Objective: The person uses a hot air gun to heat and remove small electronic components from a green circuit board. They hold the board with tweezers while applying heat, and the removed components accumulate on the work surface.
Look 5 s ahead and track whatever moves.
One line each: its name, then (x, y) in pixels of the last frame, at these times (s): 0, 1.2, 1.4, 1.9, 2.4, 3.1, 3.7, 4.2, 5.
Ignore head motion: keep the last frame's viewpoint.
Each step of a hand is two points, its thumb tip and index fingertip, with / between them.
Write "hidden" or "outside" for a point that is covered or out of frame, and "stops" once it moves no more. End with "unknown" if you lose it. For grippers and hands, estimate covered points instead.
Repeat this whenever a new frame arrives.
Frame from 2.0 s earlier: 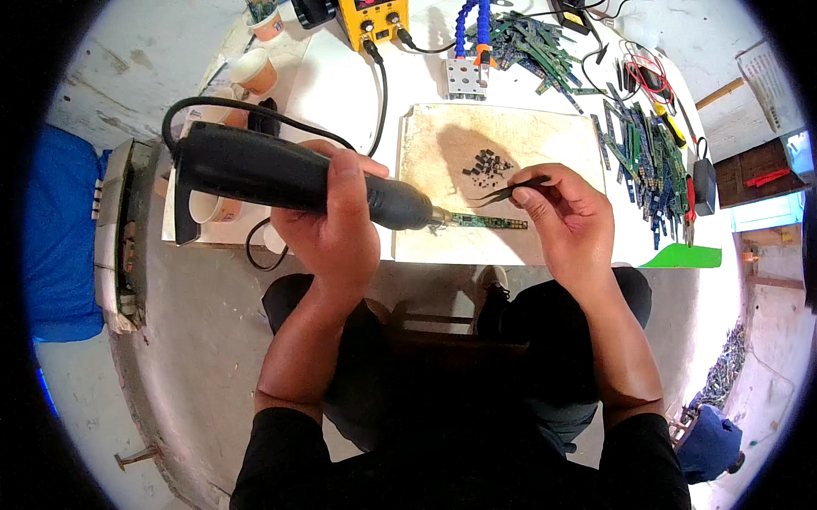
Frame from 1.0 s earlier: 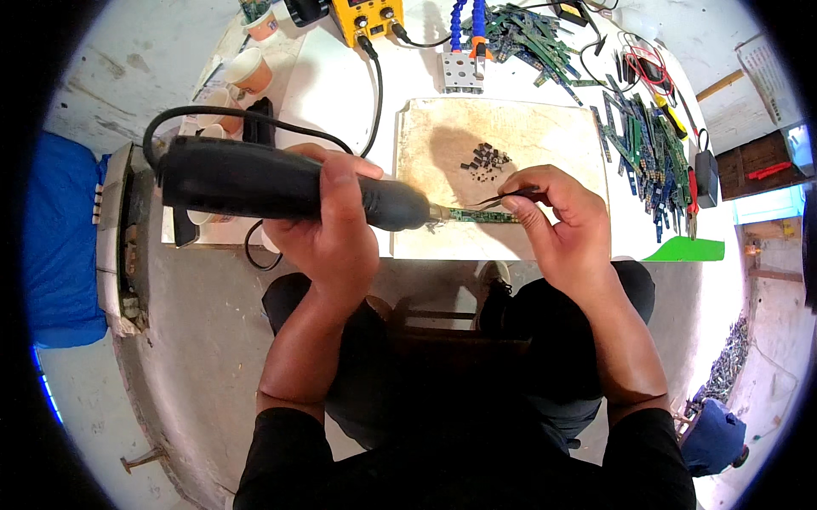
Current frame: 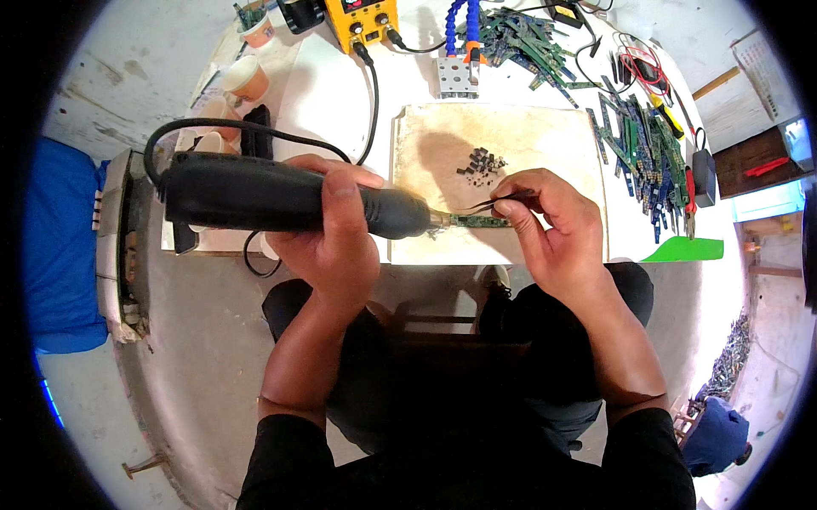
black hot air gun: (299, 199) (283, 194) (284, 194) (283, 194) (284, 193) (288, 190) (283, 193) (283, 193) (257, 198)
black tweezers: (499, 200) (483, 212) (483, 213) (482, 213) (480, 217) (480, 217) (482, 214) (482, 212) (463, 208)
left hand: (338, 167)/(339, 171) (324, 167)/(322, 165) (323, 164)/(323, 166) (322, 162)/(327, 167) (323, 164)/(330, 168) (327, 163)/(331, 166) (322, 163)/(330, 168) (320, 164)/(324, 168) (273, 158)/(275, 153)
right hand: (504, 206)/(508, 195) (488, 218)/(491, 206) (488, 220)/(490, 207) (488, 219)/(489, 208) (486, 221)/(487, 211) (484, 222)/(488, 212) (487, 220)/(490, 209) (490, 217)/(490, 208) (469, 215)/(473, 204)

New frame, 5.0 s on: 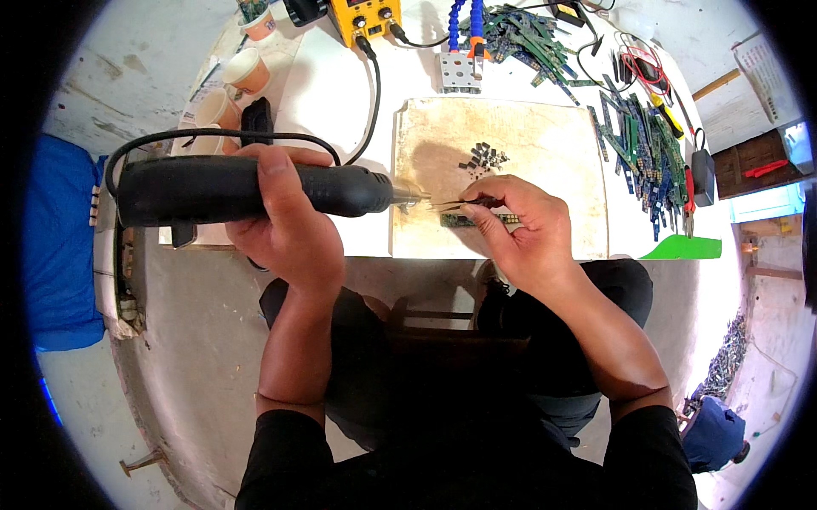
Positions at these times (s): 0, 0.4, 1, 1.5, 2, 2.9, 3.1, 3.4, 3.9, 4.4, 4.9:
black hot air gun: (259, 189) (258, 189) (274, 184) (286, 181) (282, 182) (287, 180) stops
black tweezers: (466, 203) (498, 179) (495, 193) (501, 208) (496, 225) (480, 208) (481, 207) (480, 208) (483, 204) (514, 169) (492, 206)
left hand: (276, 149)/(277, 144) (272, 150)/(276, 141) (304, 148)/(310, 150) (322, 150)/(322, 151) (320, 149)/(321, 152) (325, 148)/(329, 152) stops
right hand: (472, 209)/(476, 199) (500, 186)/(503, 178) (505, 194)/(507, 183) (510, 213)/(513, 198) (504, 229)/(502, 220) (487, 214)/(490, 206) (486, 215)/(489, 205) (485, 214)/(489, 206) (488, 212)/(491, 204) (516, 177)/(520, 164) (498, 212)/(499, 205)

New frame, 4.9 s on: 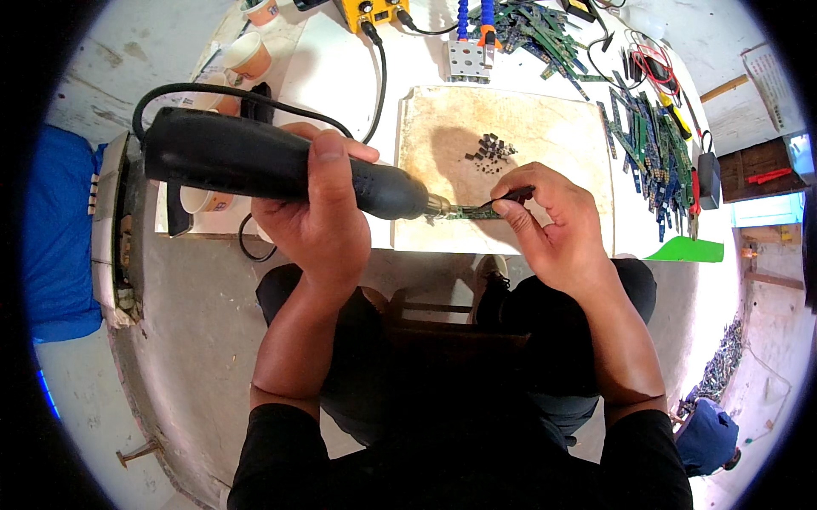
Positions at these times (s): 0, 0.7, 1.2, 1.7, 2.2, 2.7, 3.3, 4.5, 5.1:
black tweezers: (499, 199) (495, 203) (493, 210) (500, 209) (531, 243) (532, 242) (540, 160) (496, 210) (495, 209)
right hand: (505, 205)/(507, 198) (499, 211)/(498, 202) (500, 217)/(498, 207) (508, 217)/(509, 208) (537, 250)/(540, 239) (536, 249)/(539, 238) (548, 167)/(551, 158) (500, 217)/(503, 210) (499, 215)/(500, 209)

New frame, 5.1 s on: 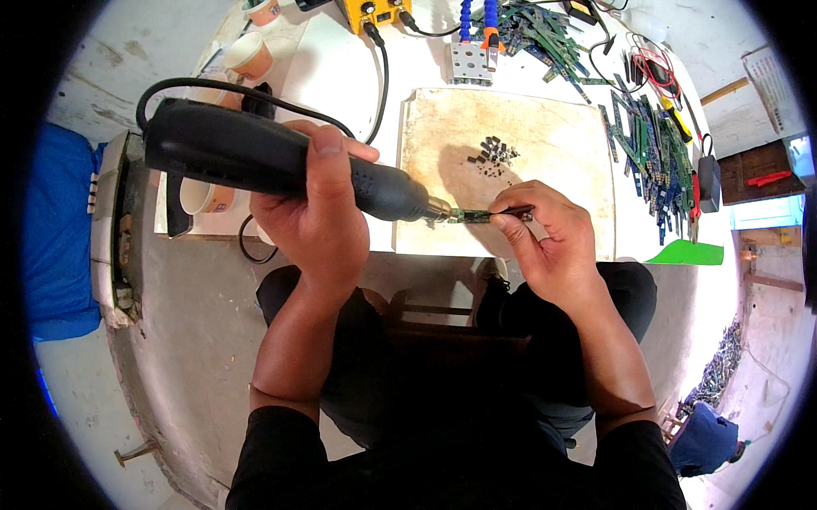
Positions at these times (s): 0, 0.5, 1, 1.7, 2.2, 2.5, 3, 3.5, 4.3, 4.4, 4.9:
black tweezers: (498, 213) (530, 170) (515, 209) (501, 205) stops
left hand: (328, 133)/(333, 136) (330, 132)/(336, 133) (335, 135)/(340, 133) (331, 131)/(338, 132) (341, 134)/(348, 137) (343, 133)/(349, 139) stops
right hand: (501, 218)/(503, 213) (533, 178)/(536, 169) (519, 214)/(522, 208) (506, 212)/(508, 207) (513, 210)/(515, 203) stops

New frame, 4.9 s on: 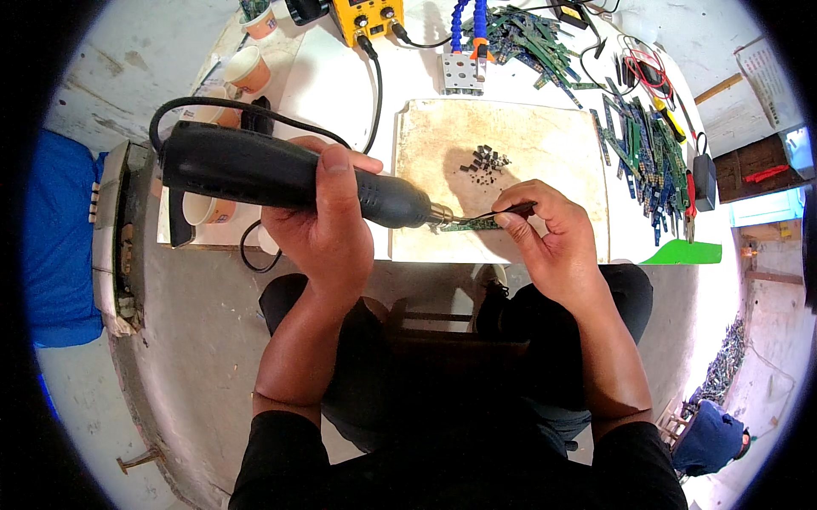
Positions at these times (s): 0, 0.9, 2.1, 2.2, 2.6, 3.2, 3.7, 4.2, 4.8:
black hot air gun: (297, 177) (304, 177) (306, 177) (305, 178) (299, 178) (299, 176) (298, 179) (311, 181) (329, 179)
black tweezers: (499, 213) (499, 215) (498, 214) (498, 214) (498, 214) (499, 213) (511, 198) (533, 165) (534, 214)
left hand: (337, 149)/(347, 156) (344, 150)/(356, 158) (349, 152)/(358, 162) (348, 153)/(358, 164) (342, 151)/(354, 162) (341, 151)/(351, 161) (338, 151)/(349, 159) (346, 154)/(357, 159) (362, 156)/(368, 152)
right hand: (506, 218)/(506, 210) (505, 221)/(506, 213) (506, 219)/(506, 212) (506, 219)/(506, 212) (506, 220)/(505, 212) (505, 219)/(505, 212) (518, 202)/(518, 191) (532, 172)/(535, 163) (539, 219)/(540, 212)

